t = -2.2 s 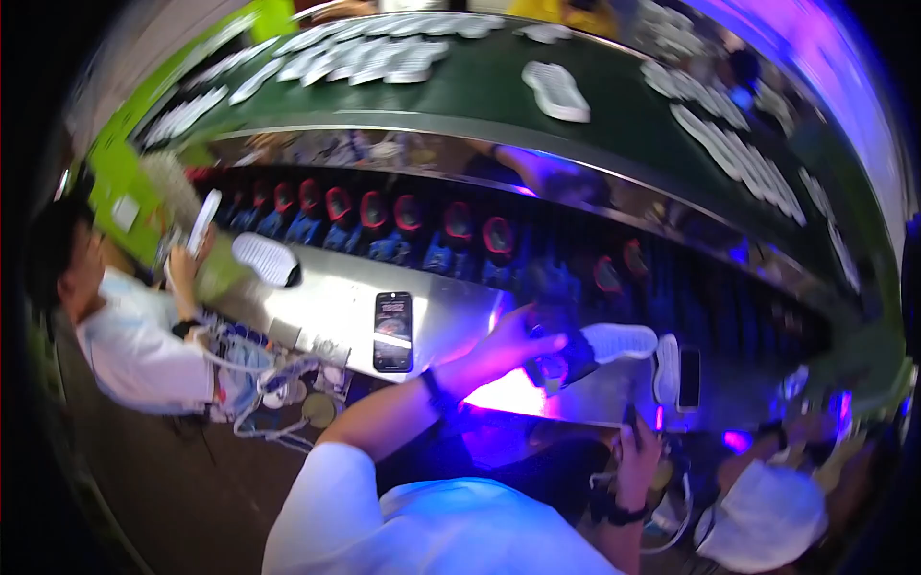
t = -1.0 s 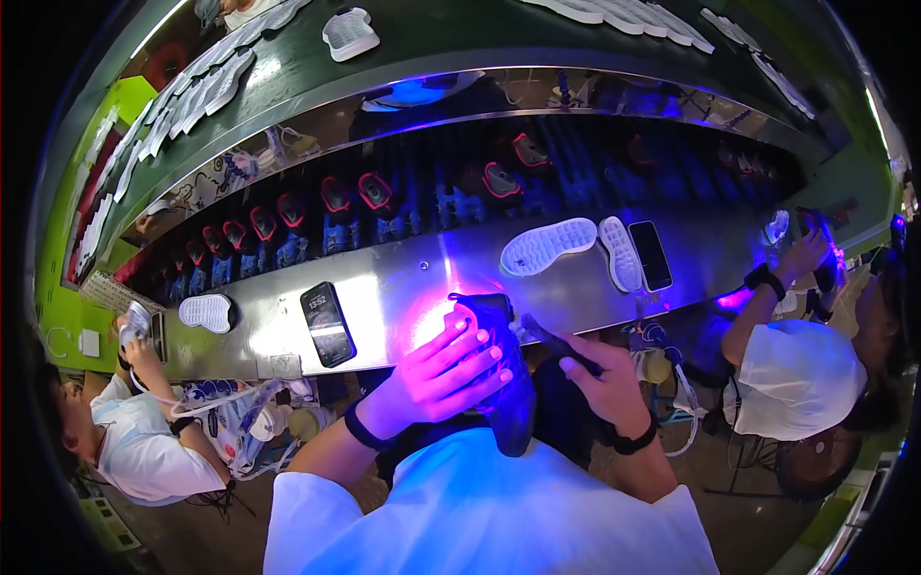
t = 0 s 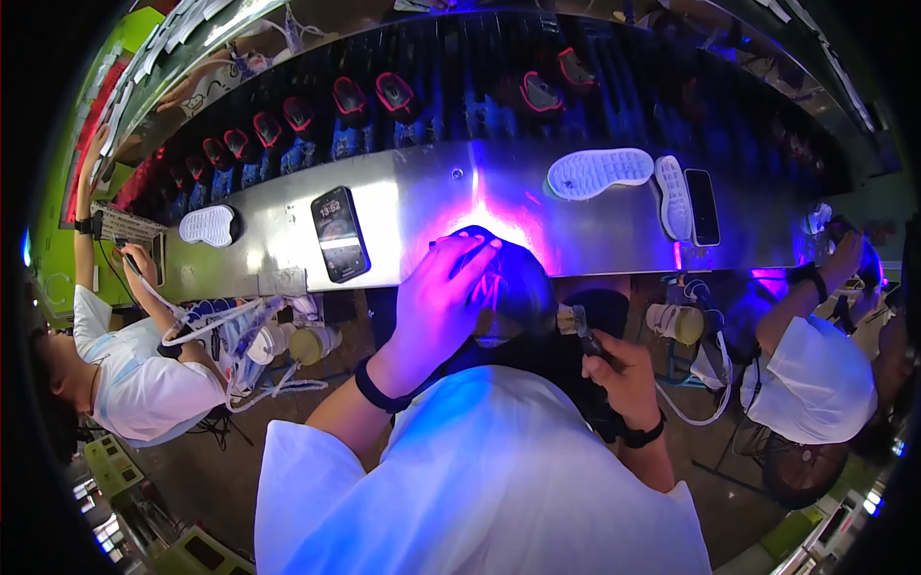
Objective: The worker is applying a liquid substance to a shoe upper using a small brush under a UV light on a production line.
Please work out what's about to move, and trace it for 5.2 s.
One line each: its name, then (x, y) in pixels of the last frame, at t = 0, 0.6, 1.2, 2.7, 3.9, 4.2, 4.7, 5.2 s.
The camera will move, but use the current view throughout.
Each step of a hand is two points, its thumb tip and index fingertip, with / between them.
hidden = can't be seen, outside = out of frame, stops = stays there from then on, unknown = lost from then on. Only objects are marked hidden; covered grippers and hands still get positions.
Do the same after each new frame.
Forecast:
small black-handled brush: (587, 336) (591, 314) (564, 277) (610, 314) (576, 292) (575, 294) (551, 271) (603, 260)
black shoe upper with red trim: (504, 287) (496, 286) (485, 298) (512, 241) (501, 286) (491, 290) (441, 170) (377, 102)
left hand: (482, 285)/(496, 242) (479, 303)/(477, 257) (482, 355)/(492, 292) (516, 249)/(514, 236) (480, 273)/(534, 312) (453, 254)/(512, 282) (435, 152)/(436, 144) (393, 77)/(381, 78)
right hand: (582, 364)/(578, 334) (598, 338)/(596, 301) (572, 304)/(571, 267) (612, 339)/(608, 308) (571, 312)/(570, 275) (577, 313)/(571, 279) (550, 297)/(548, 273) (595, 285)/(604, 262)

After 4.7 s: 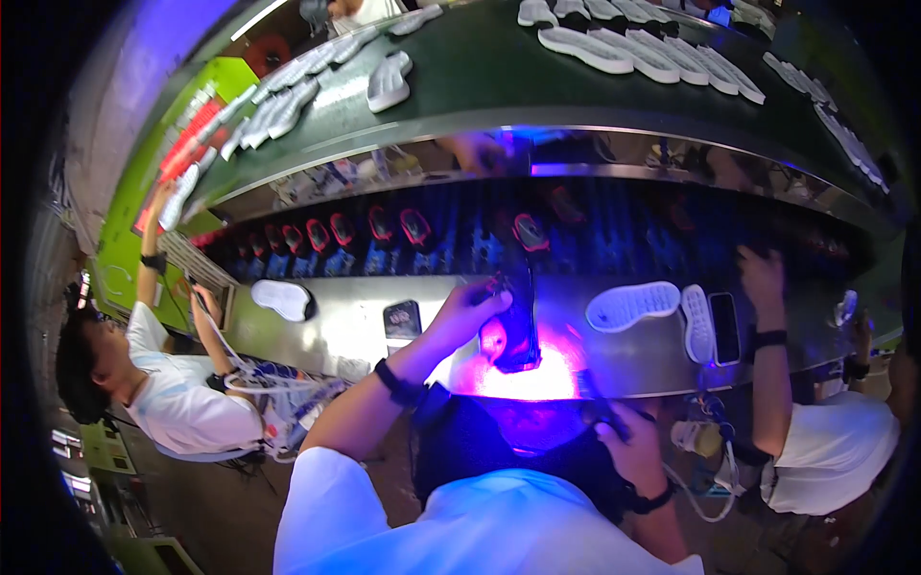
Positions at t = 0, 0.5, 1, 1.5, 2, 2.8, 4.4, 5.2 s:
small black-handled brush: (600, 404) (649, 391) (649, 373) (671, 368) (695, 377) (660, 382) (654, 433) (656, 396)
black shoe upper with red trim: (511, 316) (457, 226) (463, 217) stops
black shoe upper with red trim: (564, 206) (564, 206) (564, 206) (564, 206) (564, 201) (590, 406) (594, 391) (594, 395)
left hand: (507, 298)/(508, 286) (470, 202)/(460, 200) (527, 212)/(514, 213) (520, 185)/(507, 183) (572, 172)/(561, 164) (574, 415)/(591, 392) (577, 395)/(595, 364) (569, 439)/(585, 389)
right hand: (597, 427)/(598, 405) (640, 414)/(650, 393) (641, 398)/(652, 376) (663, 391)/(673, 370) (682, 399)/(694, 381) (659, 402)/(665, 369) (648, 453)/(648, 425) (648, 418)/(650, 389)

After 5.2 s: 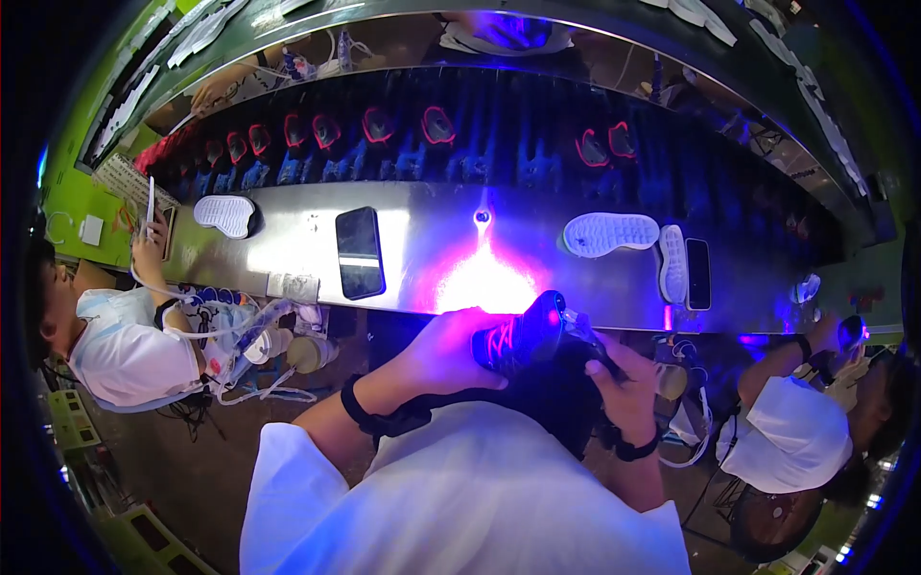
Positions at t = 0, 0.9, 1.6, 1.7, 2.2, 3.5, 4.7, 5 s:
small black-handled brush: (593, 342) (578, 356) (608, 368) (608, 363) (616, 372) (588, 335) (582, 337) (580, 344)
black shoe upper with red trim: (520, 335) (519, 341) (550, 301) (553, 303) (546, 304) (519, 316) (506, 326) (507, 333)
left hand: (493, 386)/(511, 329) (517, 354)/(524, 338) (550, 319)/(540, 287) (553, 321)/(542, 290) (549, 306)/(540, 291) (503, 314)/(541, 369) (477, 301)/(507, 327) (488, 317)/(525, 348)
right hand: (583, 366)/(587, 334) (573, 374)/(572, 344) (604, 389)/(600, 359) (605, 385)/(601, 356) (612, 395)/(613, 364) (593, 353)/(593, 321) (598, 359)/(599, 324) (593, 363)/(593, 330)

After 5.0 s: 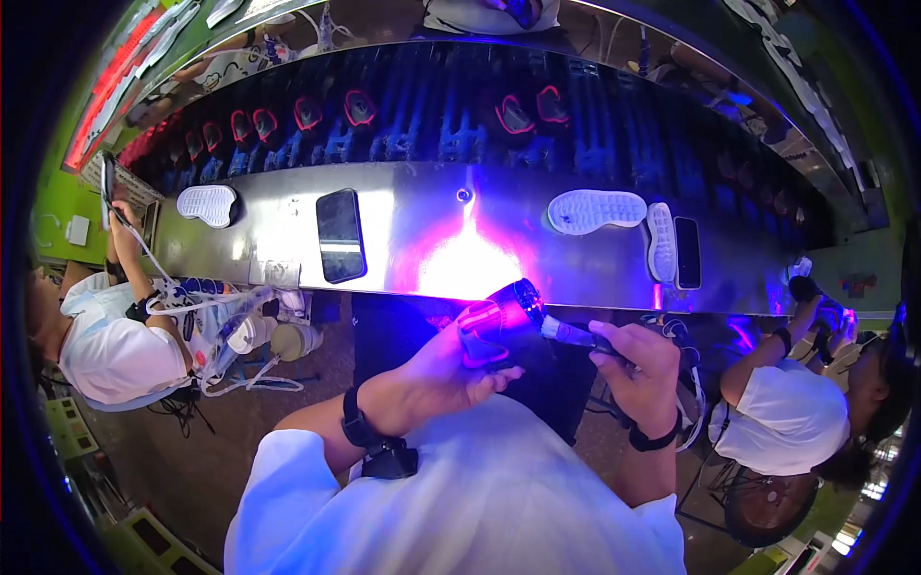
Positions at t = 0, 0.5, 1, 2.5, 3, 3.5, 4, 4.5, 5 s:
small black-handled brush: (580, 336) (598, 266) (603, 299) (640, 289) (640, 279) (639, 288) (627, 360) (637, 341) (623, 351)
black shoe upper with red trim: (499, 325) (572, 298) (449, 127) (488, 89) stops
black shoe upper with red trim: (551, 105) (551, 105) (551, 105) hidden (588, 203) (617, 332) (602, 314) (630, 299) (601, 300)
left hand: (480, 305)/(521, 338) (509, 294)/(534, 261) (468, 126)/(448, 103) (540, 85)/(529, 76) (558, 233)/(545, 179) (553, 327)/(585, 319) (547, 323)/(584, 321) (558, 301)/(596, 280) (541, 301)/(574, 265)
right hand: (594, 357)/(594, 322) (592, 294)/(604, 265) (593, 326)/(599, 302) (631, 307)/(643, 288) (636, 295)/(642, 271) (635, 311)/(645, 276) (628, 376)/(626, 346) (634, 359)/(632, 331) (617, 372)/(615, 347)

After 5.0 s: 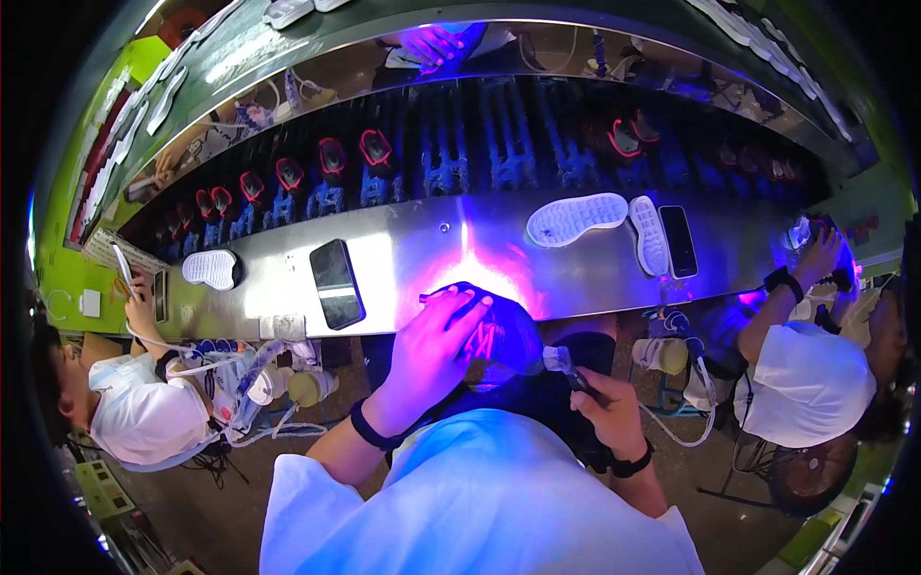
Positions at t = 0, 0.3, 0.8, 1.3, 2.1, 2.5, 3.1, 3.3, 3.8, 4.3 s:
small black-handled brush: (574, 375) (568, 360) (577, 341) (579, 314) (570, 335) (596, 357) (593, 340) (582, 333) (559, 328) (577, 279)
black shoe upper with red trim: (498, 335) (484, 335) (493, 336) (513, 337) (508, 345) (514, 302) (504, 320) (497, 328) (485, 329) (520, 311)
left hand: (469, 341)/(488, 300) (457, 346)/(469, 305) (472, 377)/(483, 328) (507, 381)/(516, 326) (499, 355)/(505, 336) (517, 318)/(500, 282) (481, 298)/(504, 319) (467, 307)/(495, 321) (471, 325)/(518, 364) (504, 304)/(525, 289)
right hand: (569, 399)/(565, 372) (573, 383)/(573, 354) (572, 363)/(571, 331) (582, 336)/(578, 306) (566, 357)/(566, 328) (597, 379)/(591, 351) (600, 360)/(597, 327) (592, 353)/(583, 318) (565, 347)/(558, 315) (574, 311)/(580, 278)

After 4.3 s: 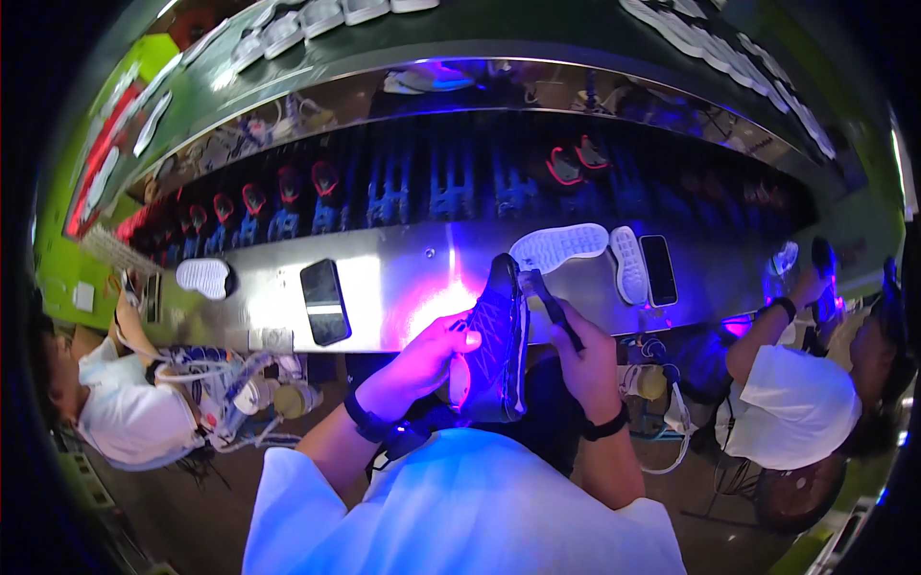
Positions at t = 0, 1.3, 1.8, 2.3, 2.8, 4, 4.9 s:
small black-handled brush: (554, 309) (572, 393) (586, 386) (574, 388) (577, 351) (614, 323) (618, 326)
black shoe upper with red trim: (492, 342) (501, 344) (523, 337) (497, 327) (523, 324) (376, 164) (378, 164)
left hand: (476, 335)/(499, 319) (466, 358)/(499, 366) (485, 356)/(517, 360) (474, 351)/(498, 342) (464, 331)/(486, 311) (406, 148)/(397, 149) (531, 184)/(514, 137)
right hand: (550, 341)/(557, 308) (576, 413)/(575, 379) (584, 404)/(584, 371) (578, 410)/(573, 376) (579, 364)/(583, 325) (608, 346)/(612, 324) (611, 349)/(615, 329)

